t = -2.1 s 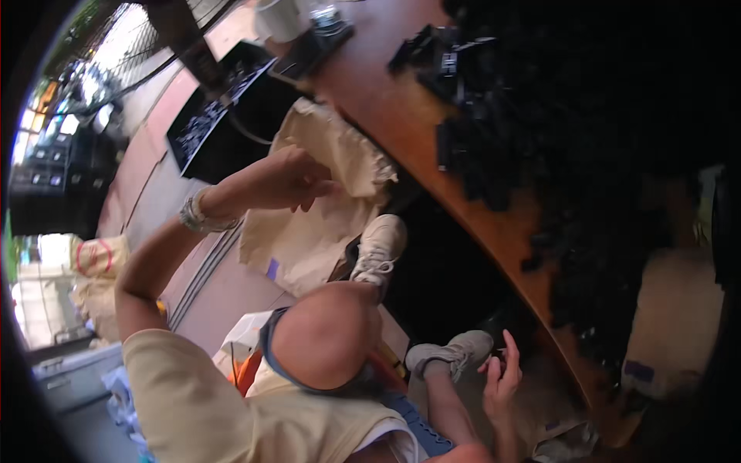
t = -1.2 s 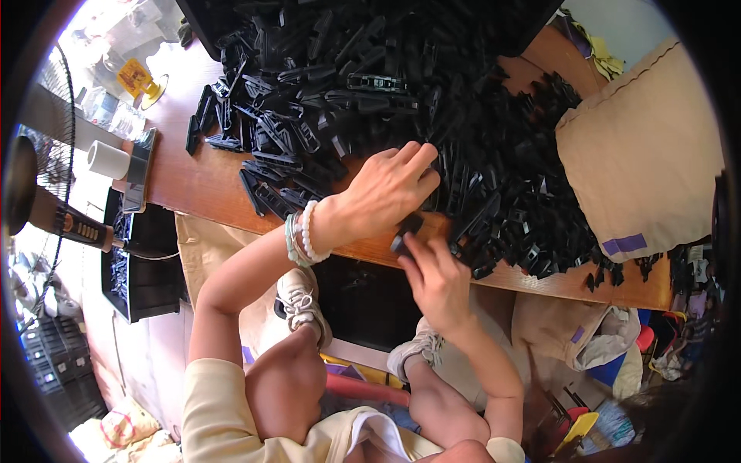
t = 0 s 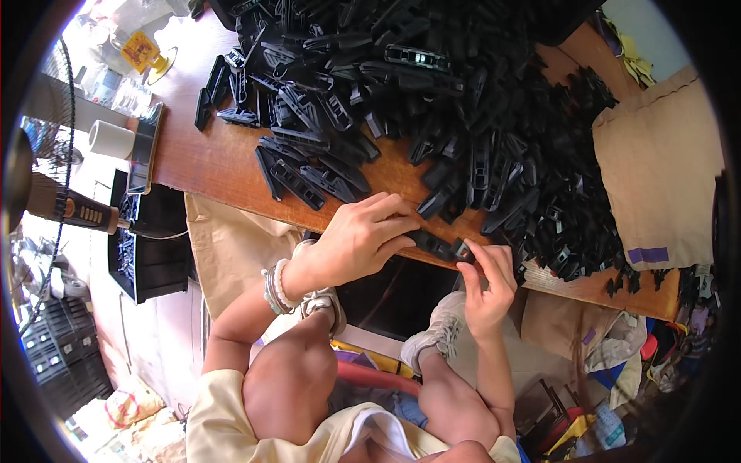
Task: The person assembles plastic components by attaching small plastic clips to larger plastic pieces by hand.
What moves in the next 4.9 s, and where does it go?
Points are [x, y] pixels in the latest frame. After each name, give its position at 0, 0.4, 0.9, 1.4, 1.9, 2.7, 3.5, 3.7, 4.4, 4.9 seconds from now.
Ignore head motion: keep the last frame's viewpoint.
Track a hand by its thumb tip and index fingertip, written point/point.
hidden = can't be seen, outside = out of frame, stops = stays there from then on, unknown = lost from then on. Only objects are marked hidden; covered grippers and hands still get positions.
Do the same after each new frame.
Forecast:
large black plastic clip: [438, 200] [438, 200] [438, 200] [440, 211] [436, 250] [435, 252] [424, 261] hidden hidden hidden
small black plastic insert: hidden hidden hidden [533, 282] [466, 264] [457, 257] hidden hidden hidden hidden
large black plastic clip: [438, 174] [438, 174] [438, 174] [438, 174] [438, 174] [438, 174] [438, 174] [438, 166] [440, 237] [438, 244]
small black plastic insert: hidden hidden hidden hidden [452, 208] [452, 208] [452, 208] [450, 214] [475, 249] [465, 254]
left hand: [407, 241]/[414, 226] [408, 241]/[417, 226] [427, 264]/[418, 225] [409, 219]/[406, 205] [407, 256]/[417, 236] [411, 257]/[423, 236] [415, 268]/[421, 248] [446, 208]/[436, 194] [416, 238]/[429, 218] [406, 242]/[421, 223]
right hand: [456, 261]/[466, 240] [455, 264]/[462, 240] [468, 281]/[482, 268] [528, 285]/[532, 266] [458, 270]/[473, 228] [446, 268]/[453, 242] [438, 269]/[439, 249] [462, 230]/[459, 209] [472, 259]/[475, 230] [459, 263]/[467, 244]

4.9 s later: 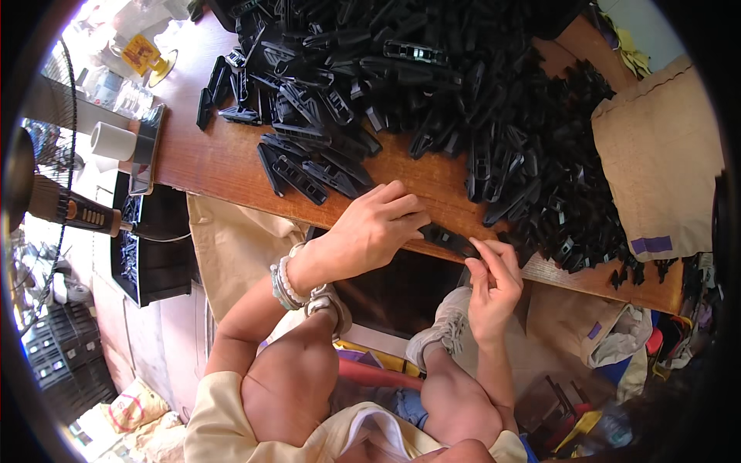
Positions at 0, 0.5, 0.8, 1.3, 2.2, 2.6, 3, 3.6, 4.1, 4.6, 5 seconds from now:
small black plastic insert: [469, 248] [461, 245] [448, 242] hidden hidden hidden hidden hidden hidden hidden hidden
large black plastic clip: hidden hidden hidden hidden hidden hidden [461, 204] [428, 212] [433, 240] [434, 245] hidden
small black plastic insert: hidden hidden hidden hidden [506, 240] [472, 236] [470, 234] [447, 243] [463, 250] [450, 250] hidden
left hand: [410, 237]/[425, 218] [412, 238]/[424, 219] [418, 242]/[426, 224] [558, 130]/[593, 192] unknown
right hand: [464, 258]/[471, 238] [459, 253]/[464, 233] [449, 255]/[452, 233] [454, 274]/[452, 268] [473, 274]/[475, 263] [480, 245]/[483, 227] [474, 247]/[476, 236] [448, 251]/[458, 229] [466, 261]/[475, 240] [444, 265]/[448, 243] [514, 263]/[519, 254]

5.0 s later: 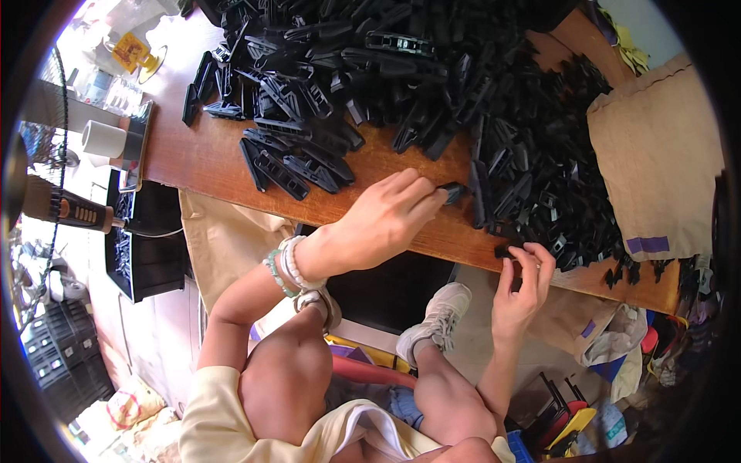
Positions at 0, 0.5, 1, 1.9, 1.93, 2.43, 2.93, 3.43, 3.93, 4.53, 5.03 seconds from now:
large black plastic clip: [450, 192] [423, 222] [445, 240] hidden hidden hidden hidden hidden hidden hidden hidden
small black plastic insert: [502, 250] [469, 245] [469, 252] hidden hidden hidden hidden hidden hidden hidden hidden
large black plastic clip: [478, 194] [478, 194] [478, 194] [439, 211] [440, 212] [454, 237] [449, 237] hidden hidden hidden hidden
small black plastic insert: hidden hidden hidden [515, 246] [520, 249] [480, 247] [466, 244] hidden hidden hidden hidden
large black plastic clip: hidden hidden hidden hidden hidden hidden hidden hidden [437, 193] [441, 237] [445, 236]
small black plastic insert: hidden hidden hidden hidden hidden hidden hidden hidden hidden [505, 213] [499, 231]
left hand: [424, 218]/[438, 200] [409, 206]/[422, 188] [419, 238]/[429, 221] [429, 251]/[439, 229] [433, 248]/[441, 224] [424, 236]/[436, 218] [423, 242]/[436, 224] [466, 260]/[476, 206] [406, 223]/[411, 208] [416, 242]/[427, 223] [420, 241]/[429, 220]
right hand: [505, 260]/[510, 251] [469, 256]/[483, 237] [467, 262]/[475, 244] [505, 255]/[510, 242] [512, 257]/[515, 241] [471, 257]/[479, 235] [458, 257]/[465, 232] [500, 241]/[504, 222] [500, 220]/[514, 202] [498, 226]/[513, 210] [485, 243]/[499, 224]

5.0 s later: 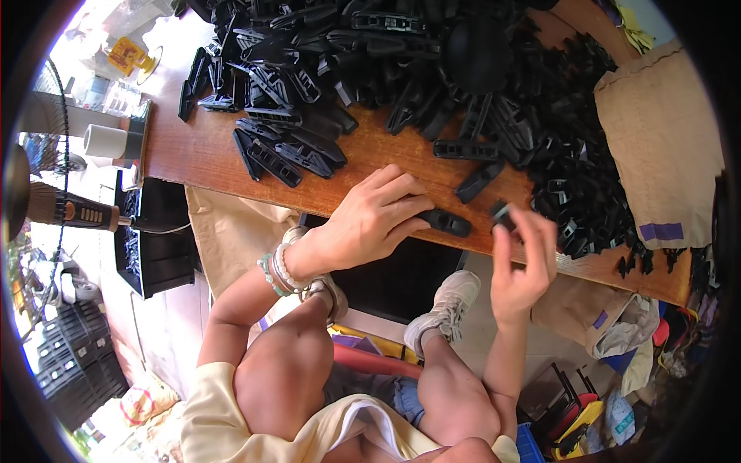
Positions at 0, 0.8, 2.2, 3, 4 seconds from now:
large black plastic clip: [479, 181] [479, 181] [449, 230] hidden hidden
small black plastic insert: hidden [499, 205] [464, 235] hidden hidden
large black plastic clip: [465, 150] [465, 150] [465, 150] [439, 177] [445, 175]
left hand: [419, 227]/[428, 205] [449, 233]/[451, 189] [425, 234]/[438, 211] [413, 187]/[425, 160] [437, 194]/[430, 178]
right hand: [488, 228]/[502, 208] [493, 225]/[495, 202] [462, 247]/[468, 223] [503, 226]/[509, 219] [471, 220]/[478, 197]

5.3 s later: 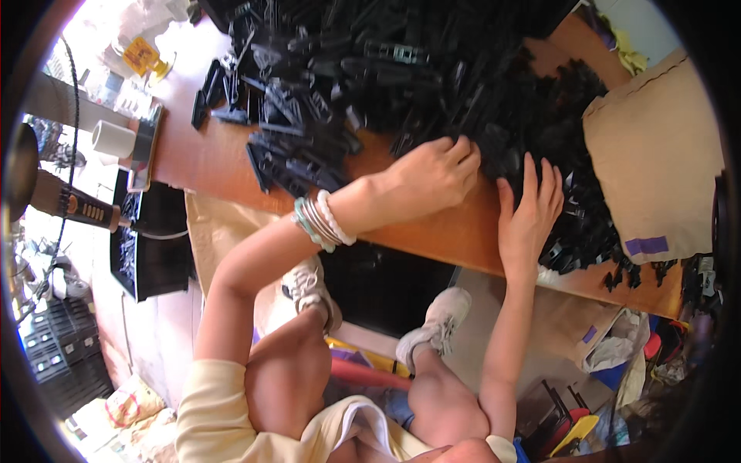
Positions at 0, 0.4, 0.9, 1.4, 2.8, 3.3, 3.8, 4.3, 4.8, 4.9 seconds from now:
large black plastic clip: hidden [435, 220] [409, 210] [438, 245] hidden hidden hidden hidden hidden hidden
small black plastic insert: hidden hidden [499, 247] [471, 255] hidden hidden hidden hidden hidden hidden
large black plastic clip: hidden hidden hidden hidden [443, 223] [443, 243] hidden hidden hidden hidden
large black plastic clip: hidden hidden hidden hidden hidden hidden hidden hidden [429, 206] [441, 246]
small black plastic insert: hidden hidden hidden hidden hidden hidden hidden [501, 244] [487, 243] [481, 254]
left hand: [449, 176]/[460, 161] [418, 240]/[427, 224] [394, 210]/[421, 193] [414, 246]/[425, 228] [418, 249]/[429, 229] [415, 245]/[427, 227] [430, 247]/[441, 213] [424, 195]/[426, 177] [403, 211]/[405, 190] [417, 244]/[424, 227]
right hand: [503, 181]/[527, 159] [512, 200]/[522, 170] [490, 261]/[497, 251] [464, 265]/[477, 243] [479, 257]/[490, 240] [465, 257]/[470, 238] [472, 264]/[475, 251] [493, 259]/[502, 255] [481, 254]/[494, 235] [470, 263]/[484, 243]

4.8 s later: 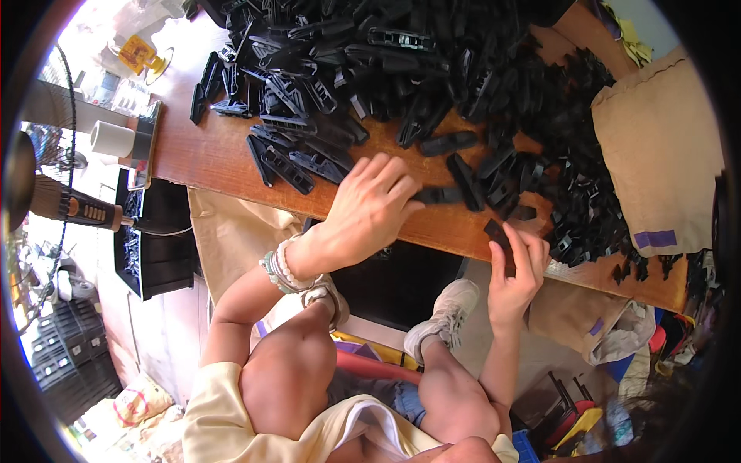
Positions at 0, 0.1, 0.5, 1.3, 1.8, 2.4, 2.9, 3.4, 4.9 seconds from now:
large black plastic clip: [437, 196] [449, 237] [454, 238] hidden hidden hidden hidden hidden hidden
small black plastic insert: [496, 233] [490, 244] [475, 247] hidden hidden hidden hidden hidden hidden
large black plastic clip: [465, 182] [465, 182] [465, 182] [459, 198] [444, 232] hidden hidden hidden hidden
small black plastic insert: hidden hidden hidden [519, 230] [469, 239] hidden hidden hidden hidden
large black plastic clip: [447, 144] [447, 144] [447, 144] [447, 144] [447, 144] [447, 144] [445, 142] [449, 220] hidden
small black plastic insert: hidden hidden hidden hidden hidden hidden [511, 214] [493, 232] hidden
left hand: [410, 200]/[412, 179] [425, 235]/[432, 217] [428, 241]/[438, 222] [442, 240]/[458, 215] [419, 233]/[429, 213] [423, 242]/[432, 217] [414, 188]/[447, 162] [430, 224]/[443, 202] [408, 184]/[419, 167]
right hand: [490, 244]/[503, 225] [479, 253]/[492, 233] [468, 261]/[476, 236] [509, 233]/[526, 223] [465, 247]/[472, 222] [456, 251]/[460, 232] [508, 228]/[518, 208] [492, 240]/[489, 215] [491, 204]/[495, 184]

